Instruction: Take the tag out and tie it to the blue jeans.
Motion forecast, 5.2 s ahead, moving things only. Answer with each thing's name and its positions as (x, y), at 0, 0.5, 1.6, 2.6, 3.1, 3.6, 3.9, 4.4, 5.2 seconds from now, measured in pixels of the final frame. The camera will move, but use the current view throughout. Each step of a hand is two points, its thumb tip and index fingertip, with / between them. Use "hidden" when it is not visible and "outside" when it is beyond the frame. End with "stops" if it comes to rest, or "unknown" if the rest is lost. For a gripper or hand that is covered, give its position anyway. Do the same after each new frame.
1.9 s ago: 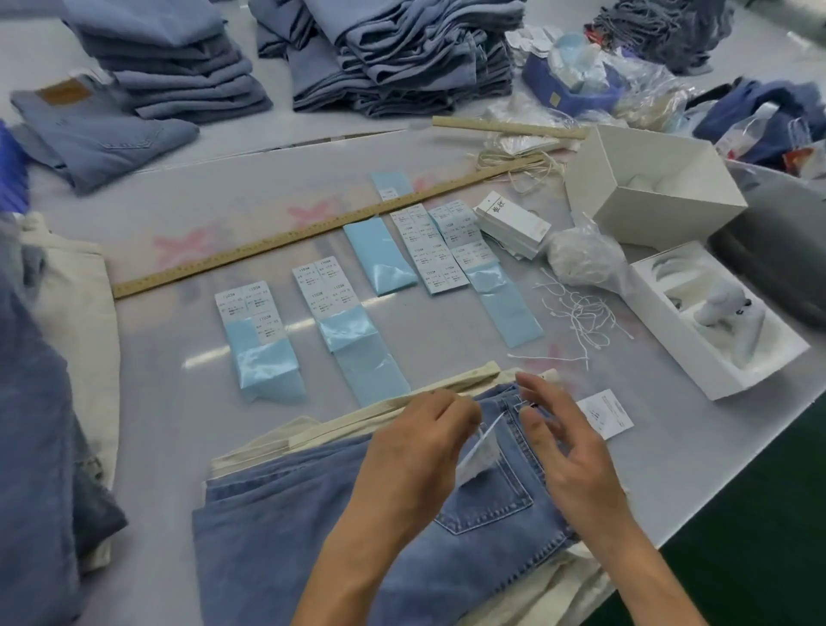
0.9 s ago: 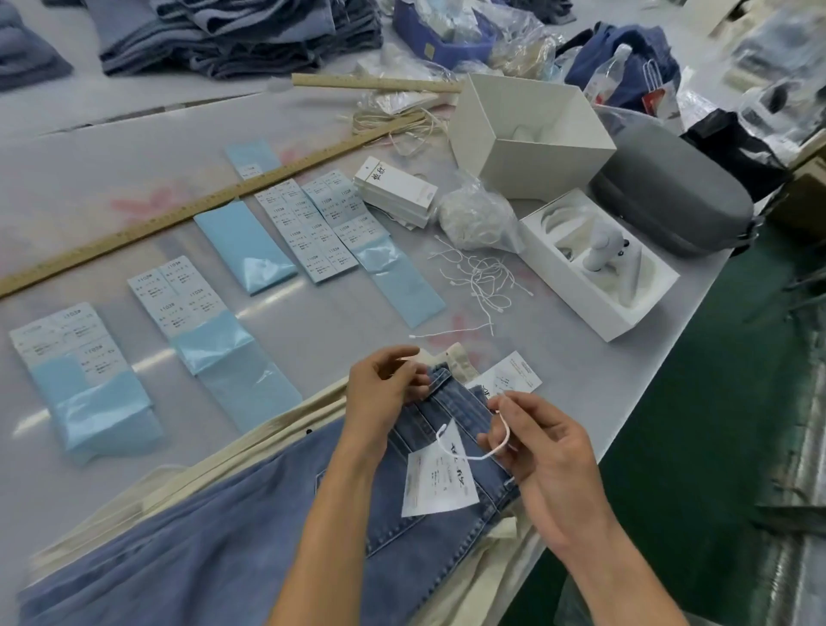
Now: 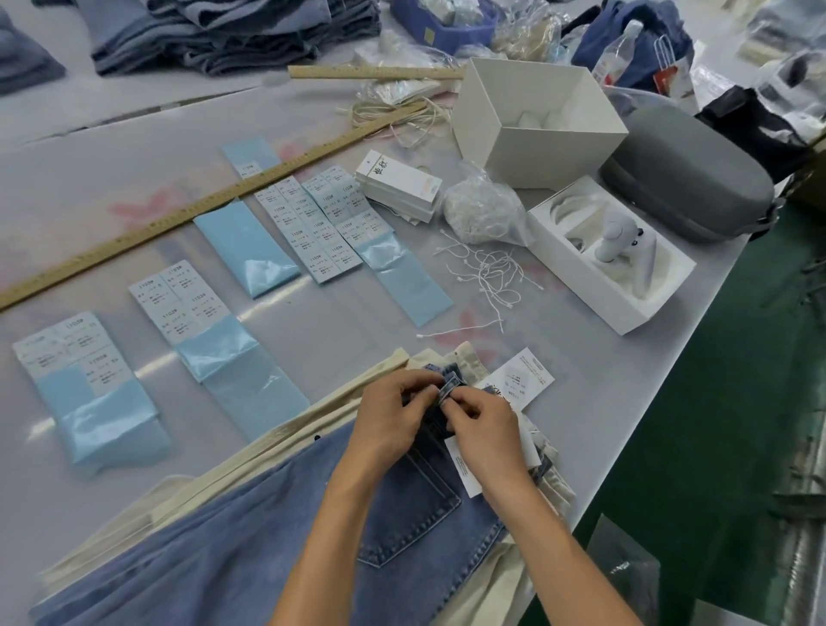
white hang tag with string: (467, 467) (465, 459) (453, 493) (455, 466) (480, 464) (471, 490) (459, 489) (459, 499) (434, 500)
left hand: (430, 387)/(443, 378) (415, 360)/(417, 370) (429, 342)/(428, 351) (436, 372)/(441, 376) (447, 395)/(449, 386) (447, 400)/(432, 381) (445, 399)/(429, 381) (454, 405)/(457, 400) (452, 408)/(457, 407)
right hand: (444, 400)/(441, 417) (461, 406)/(458, 364) (460, 425)/(451, 402) (465, 386)/(468, 371) (468, 386)/(470, 374) (453, 398)/(452, 389) (448, 400)/(447, 392) (453, 399)/(445, 394) (460, 413)/(453, 405)

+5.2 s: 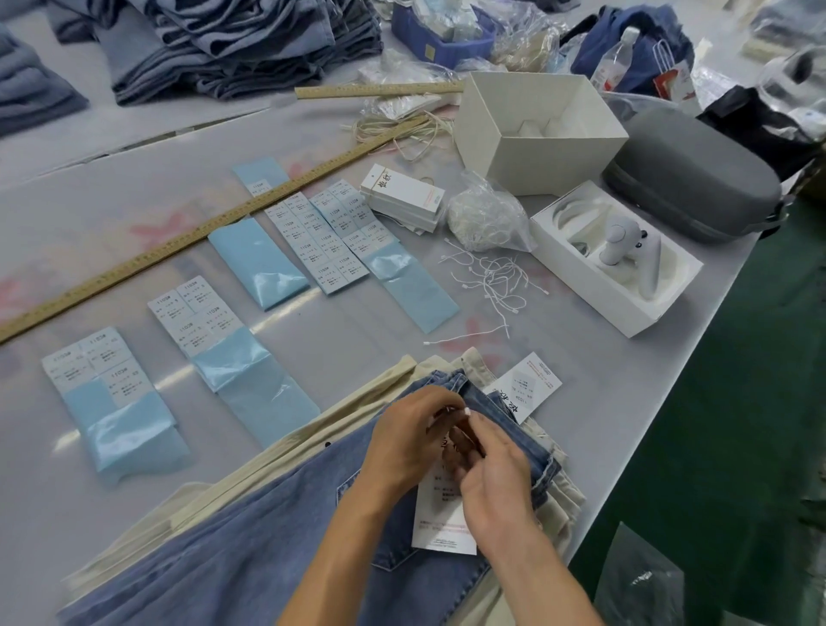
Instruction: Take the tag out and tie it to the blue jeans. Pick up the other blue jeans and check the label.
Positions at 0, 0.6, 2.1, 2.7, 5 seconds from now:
left hand: (459, 412)/(463, 411) (457, 415)/(456, 414) (455, 420)/(455, 422) (455, 440)/(453, 435) unknown
right hand: (466, 418)/(459, 410) (462, 413)/(461, 402) (463, 420)/(460, 408) (458, 436)/(452, 433) unknown

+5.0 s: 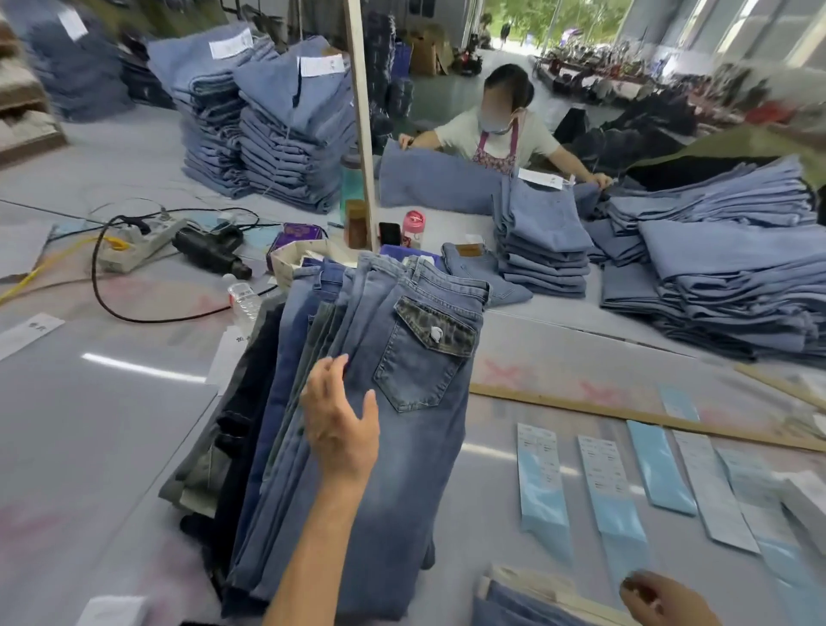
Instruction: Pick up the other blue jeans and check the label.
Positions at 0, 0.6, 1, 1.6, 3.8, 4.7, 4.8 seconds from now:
blue jeans with camouflage pocket flap: (394, 432) (397, 429) (393, 421) (411, 437) outside outside outside

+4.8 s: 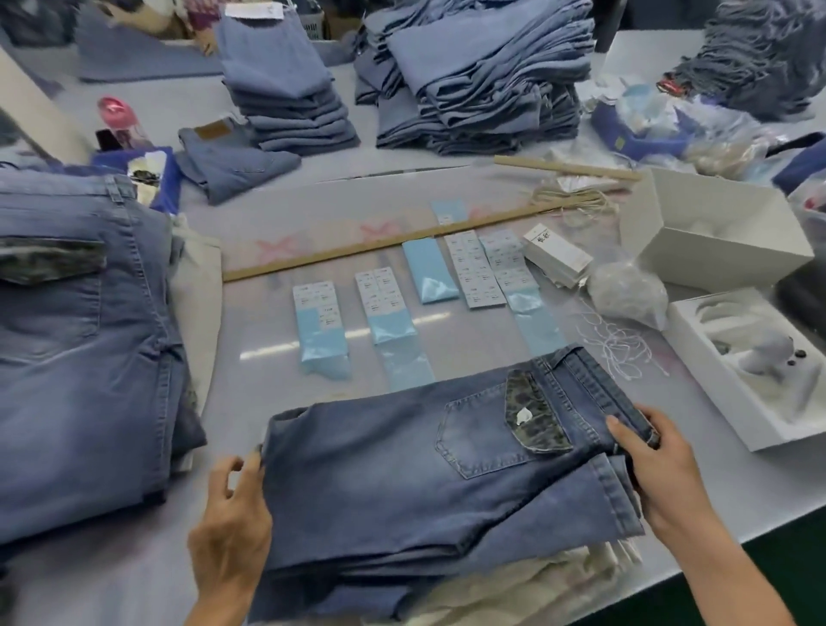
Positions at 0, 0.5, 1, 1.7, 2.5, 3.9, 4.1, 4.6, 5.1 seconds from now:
blue jeans with camouflage pocket flap: (439, 478) (426, 515) (426, 507) (441, 508) (450, 448) (437, 489) (436, 491) (447, 482) (452, 482)
left hand: (241, 483)/(247, 460) (259, 525)/(252, 520) (326, 503)/(317, 470) (547, 425)/(548, 385) (521, 409)/(535, 373) (472, 431)/(472, 411) (470, 426)/(480, 407) (455, 487)/(478, 466) (437, 473)/(463, 469)
right hand: (609, 421)/(612, 413) (597, 461)/(593, 455) (582, 449)/(591, 440) (584, 450)/(601, 444) (585, 456)/(590, 450) (471, 469)/(504, 410) (508, 460)/(523, 418) (474, 467)/(494, 414) (550, 484)/(560, 438)

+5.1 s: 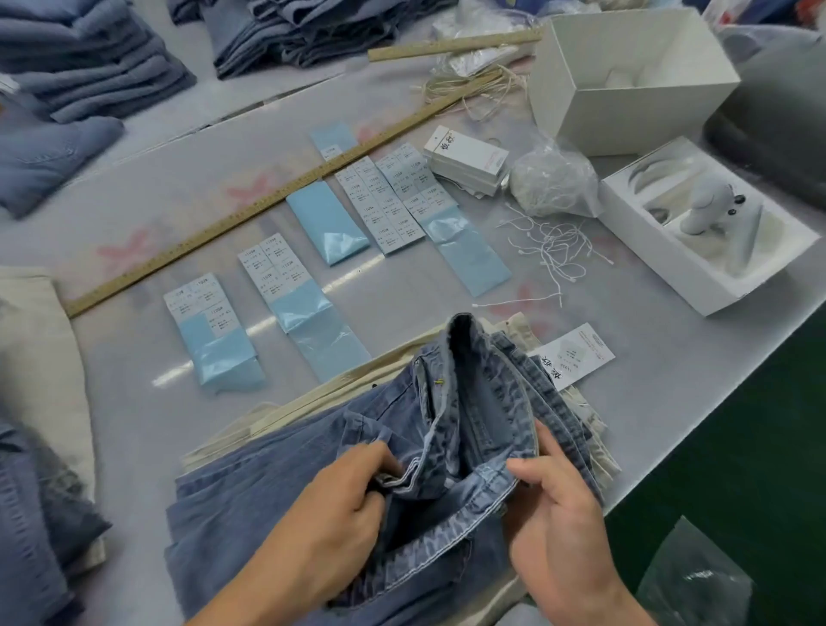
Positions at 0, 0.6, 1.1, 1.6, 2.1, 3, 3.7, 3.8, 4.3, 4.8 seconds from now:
blue jeans with camouflage pocket flap: (387, 503) (381, 506) (365, 514) (356, 508) (351, 546) (335, 543) (330, 548) (328, 546) (323, 549) (321, 549)
left hand: (374, 488)/(401, 477) (373, 400)/(391, 391) (405, 350)/(408, 377) (428, 456)/(430, 449) (413, 466)/(432, 468) (407, 440)/(423, 453) (421, 445)/(434, 458) (423, 446)/(437, 456) (398, 444)/(419, 454) (398, 460)/(452, 472)
right hand: (502, 467)/(501, 410) (510, 471)/(497, 395) (442, 463)/(411, 434) (441, 491)/(420, 447) (441, 464)/(449, 459) (482, 490)/(476, 458) (458, 479)/(459, 451) (446, 482)/(461, 456) (501, 479)/(497, 466) (488, 483)/(478, 458)

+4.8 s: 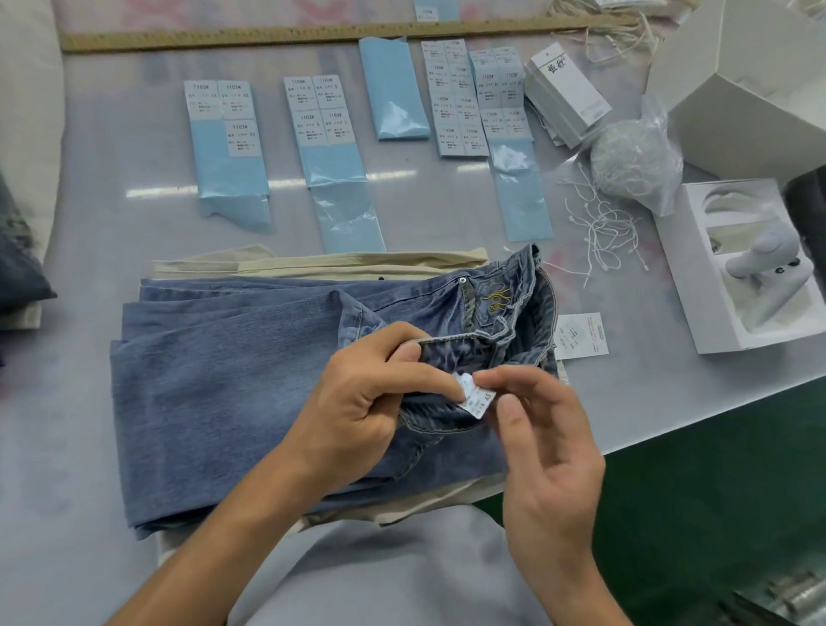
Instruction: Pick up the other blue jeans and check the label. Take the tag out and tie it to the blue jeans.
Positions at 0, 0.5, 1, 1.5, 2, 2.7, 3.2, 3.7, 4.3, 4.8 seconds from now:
blue jeans with camouflage pocket flap: (303, 394) (305, 389) (303, 385) (299, 386) (295, 382) (321, 398) (352, 396) (369, 391) (354, 371) (354, 371)
left hand: (412, 344)/(458, 378) (415, 345)/(460, 386) (410, 349)/(447, 400) (435, 390)/(446, 385) (418, 383)/(430, 381) (477, 344)/(503, 288) (402, 317)/(389, 281) (338, 330)/(331, 306) (245, 326)/(233, 297) (229, 316)/(226, 295)
right hand: (501, 398)/(496, 374) (484, 414)/(515, 375) (471, 417)/(500, 376) (495, 410)/(500, 385) (473, 426)/(454, 423) (511, 432)/(506, 403) (538, 390)/(555, 362) (566, 410)/(573, 387) (458, 302)/(465, 268) (432, 246)/(428, 227)

